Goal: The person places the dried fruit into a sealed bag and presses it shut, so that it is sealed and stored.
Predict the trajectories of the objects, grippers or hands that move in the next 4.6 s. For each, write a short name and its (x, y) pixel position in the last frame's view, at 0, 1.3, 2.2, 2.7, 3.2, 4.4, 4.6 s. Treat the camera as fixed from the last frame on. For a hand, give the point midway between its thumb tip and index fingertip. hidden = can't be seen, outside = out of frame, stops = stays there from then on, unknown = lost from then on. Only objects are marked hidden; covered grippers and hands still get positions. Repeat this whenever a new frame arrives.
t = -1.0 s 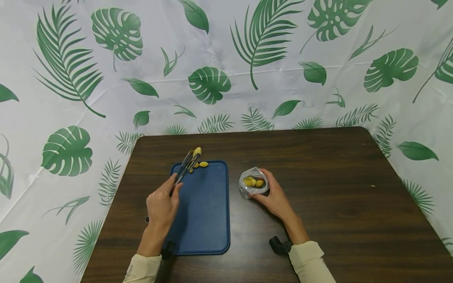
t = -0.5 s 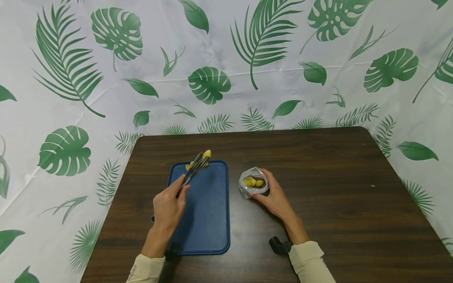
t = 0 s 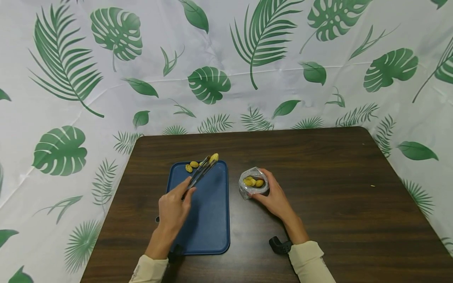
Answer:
metal tongs: (197, 177) (210, 182) (222, 185) (229, 187) (233, 186) (211, 181) (209, 180)
yellow dried fruit: (214, 158) (231, 166) (244, 170) (251, 173) (255, 173) hidden hidden
left hand: (196, 183) (209, 188) (220, 190) (227, 192) (230, 191) (212, 185) (209, 184)

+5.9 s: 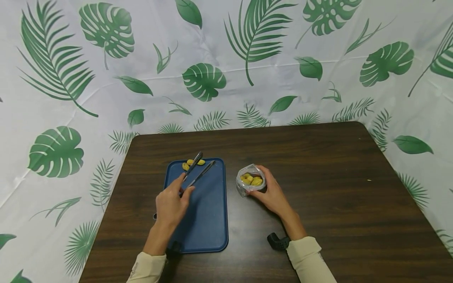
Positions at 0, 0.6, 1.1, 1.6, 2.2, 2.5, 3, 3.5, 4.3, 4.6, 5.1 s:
metal tongs: (190, 178) (182, 176) (179, 177) (175, 177) (174, 179) (174, 180) (173, 180) (174, 177) (178, 176) (180, 175) (182, 176)
yellow dried fruit: (185, 167) (185, 167) (185, 167) (185, 167) (185, 167) (185, 167) (182, 166) (183, 163) (191, 159) (192, 159) (196, 160)
left hand: (192, 180) (184, 179) (180, 180) (177, 181) (176, 183) (175, 184) (173, 184) (174, 182) (180, 180) (181, 180) (184, 181)

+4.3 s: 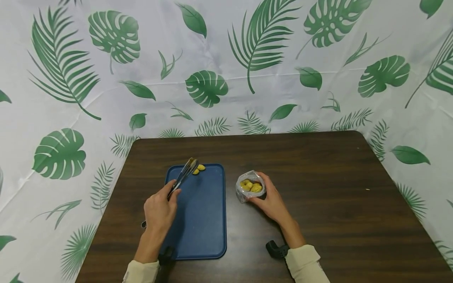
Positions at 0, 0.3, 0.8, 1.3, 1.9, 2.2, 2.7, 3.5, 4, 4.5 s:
metal tongs: (179, 180) (180, 179) (183, 181) (188, 181) (194, 182) (197, 182) (203, 184) (212, 187) (217, 189) (222, 191)
yellow dried fruit: (193, 163) (194, 163) (198, 164) (204, 165) (211, 166) (214, 166) (222, 169) (231, 173) (236, 175) (241, 177)
left hand: (180, 184) (181, 185) (184, 185) (188, 185) (194, 187) (197, 187) (203, 190) (212, 193) (216, 194) (221, 196)

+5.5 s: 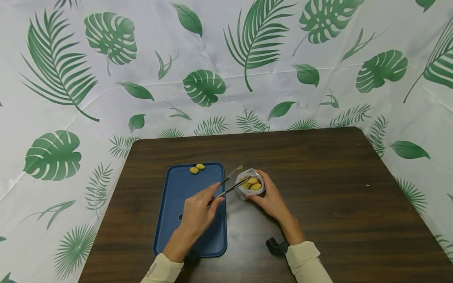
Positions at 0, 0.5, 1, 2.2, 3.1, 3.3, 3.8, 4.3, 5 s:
metal tongs: (224, 187) (215, 183) (208, 182) (191, 180) (184, 179) (183, 179) (183, 180) stops
left hand: (224, 192) (215, 189) (208, 187) (193, 183) (186, 183) (185, 183) (183, 184) (183, 185) (183, 188)

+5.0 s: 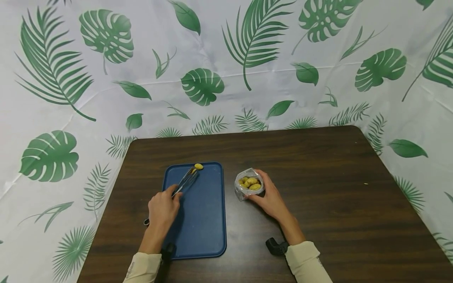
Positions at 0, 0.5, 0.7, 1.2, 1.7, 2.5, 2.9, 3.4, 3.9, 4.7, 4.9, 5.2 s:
metal tongs: (180, 184) (180, 182) (179, 181) (178, 179) (179, 179) (190, 182) (196, 183) (203, 185) (210, 186) (219, 185) (221, 186) (223, 187)
yellow dried fruit: (193, 171) (192, 167) (193, 165) (192, 162) (194, 161) (207, 165) (214, 167) (222, 169) (229, 170) (240, 170) (242, 172) (244, 173)
left hand: (181, 189) (180, 186) (179, 185) (179, 184) (180, 184) (190, 187) (196, 188) (203, 189) (209, 190) (219, 190) stops

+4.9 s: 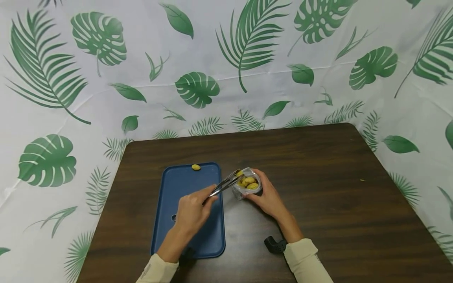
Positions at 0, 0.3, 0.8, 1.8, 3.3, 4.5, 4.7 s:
metal tongs: (219, 188) (221, 189) (221, 189) (199, 184) (186, 183) stops
left hand: (220, 192) (221, 193) (220, 193) (201, 188) (188, 184) stops

